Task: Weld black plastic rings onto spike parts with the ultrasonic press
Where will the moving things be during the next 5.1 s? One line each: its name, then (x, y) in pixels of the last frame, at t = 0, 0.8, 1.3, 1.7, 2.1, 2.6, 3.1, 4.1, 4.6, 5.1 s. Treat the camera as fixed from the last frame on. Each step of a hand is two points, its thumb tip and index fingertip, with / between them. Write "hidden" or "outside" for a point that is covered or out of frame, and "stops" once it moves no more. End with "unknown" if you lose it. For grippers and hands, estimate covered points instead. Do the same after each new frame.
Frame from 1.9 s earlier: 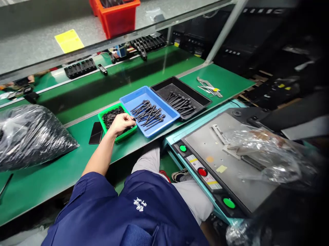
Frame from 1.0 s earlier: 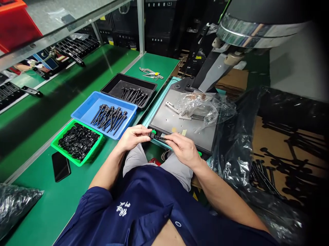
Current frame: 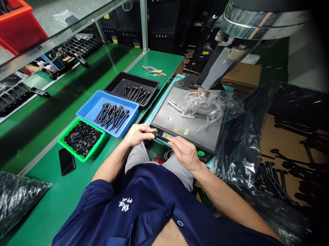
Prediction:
clear plastic film: (210, 108) (210, 108) (210, 108) (210, 108) (212, 103) (216, 96) (214, 102) (214, 102) (214, 102) (214, 100)
black plastic spike: (163, 139) (180, 135) (200, 125) (200, 105) (197, 103) (194, 104) stops
small black plastic ring: (156, 134) (179, 122) (200, 116) (200, 102) hidden hidden hidden hidden hidden hidden
left hand: (155, 137)/(156, 130) (178, 126)/(179, 121) (190, 112)/(189, 113) (187, 99)/(187, 98) unknown
right hand: (170, 143)/(165, 139) (188, 124)/(181, 123) (196, 120)/(197, 115) (197, 105)/(198, 100) (196, 92)/(201, 90) (204, 97)/(207, 93) (203, 150)/(200, 151) (186, 145)/(183, 146) (190, 118)/(189, 112) (202, 105)/(202, 101)

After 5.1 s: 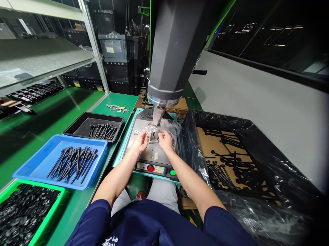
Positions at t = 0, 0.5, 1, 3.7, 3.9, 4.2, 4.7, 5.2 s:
black plastic spike: (154, 135) (155, 132) (147, 156) hidden hidden hidden hidden hidden
black plastic spike: hidden hidden hidden hidden (156, 175) (133, 174) (136, 175) (146, 167)
small black plastic ring: hidden hidden hidden (74, 171) (107, 167) (124, 171) (129, 171) (144, 160)
left hand: (146, 130)/(145, 131) (146, 125)/(146, 126) (146, 147)/(145, 149) (73, 174)/(74, 169) (107, 171)/(106, 165) (122, 174)/(120, 170) (127, 174)/(126, 170) (144, 164)/(144, 160)
right hand: (160, 133)/(159, 130) (156, 123)/(156, 124) (151, 146)/(151, 145) unknown

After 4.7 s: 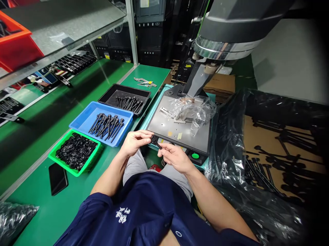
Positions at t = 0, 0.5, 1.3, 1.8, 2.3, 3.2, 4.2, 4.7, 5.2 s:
clear plastic film: (194, 111) (194, 111) (196, 104) (181, 98) (177, 95) (201, 111) stops
black plastic spike: (158, 146) (169, 141) (182, 121) (186, 108) (183, 109) (181, 112) (181, 112) hidden hidden
small black plastic ring: (154, 139) (168, 133) (187, 112) (189, 100) hidden hidden hidden hidden hidden
left hand: (151, 141)/(150, 138) (169, 137)/(169, 133) (185, 103)/(183, 104) (186, 97)/(183, 98) (184, 98)/(182, 99) (170, 109)/(171, 112) (156, 140)/(153, 143) (171, 140)/(167, 143) (184, 121)/(179, 127)
right hand: (161, 150)/(155, 145) (170, 144)/(166, 138) (185, 113)/(185, 109) (187, 100)/(189, 98) (188, 98)/(187, 100) (190, 135)/(186, 137) (192, 158)/(188, 158) (180, 153)/(180, 154) (173, 129)/(172, 126)

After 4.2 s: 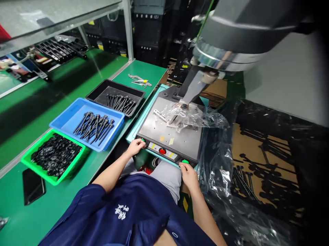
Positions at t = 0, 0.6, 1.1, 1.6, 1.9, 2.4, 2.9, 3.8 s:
clear plastic film: (194, 118) (194, 118) (194, 118) (194, 118) (196, 116) (205, 113) (209, 105) (192, 123)
black plastic spike: (174, 118) hidden hidden hidden hidden (180, 115) (177, 115) (178, 150)
left hand: (146, 145)/(143, 147) (162, 147)/(158, 150) (176, 129)/(171, 134) unknown
right hand: (181, 164)/(178, 164) (170, 161)/(169, 161) (165, 135)/(164, 131) (168, 130)/(168, 128) (169, 130)/(168, 126) (181, 114)/(183, 108) (182, 107)/(183, 108) (185, 146)/(182, 146)

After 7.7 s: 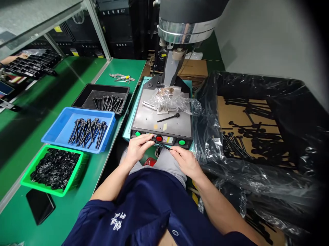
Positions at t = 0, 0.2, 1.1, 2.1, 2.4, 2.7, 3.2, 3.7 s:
clear plastic film: (176, 102) (176, 102) (176, 102) (186, 87) (181, 87) (181, 88) (183, 93) (179, 99)
black plastic spike: (162, 145) (164, 144) (174, 145) (166, 95) (163, 99) (163, 100) stops
small black plastic ring: (154, 139) (156, 137) (172, 129) hidden hidden hidden hidden hidden
left hand: (154, 143)/(154, 136) (153, 139)/(156, 133) (172, 134)/(175, 127) (159, 88)/(155, 91) (158, 87)/(155, 90) unknown
right hand: (172, 150)/(168, 151) (172, 149)/(168, 151) (172, 131)/(167, 126) (165, 91)/(167, 89) (166, 89)/(165, 88) (164, 89)/(165, 91) (166, 96)/(173, 90) (178, 125)/(176, 125)

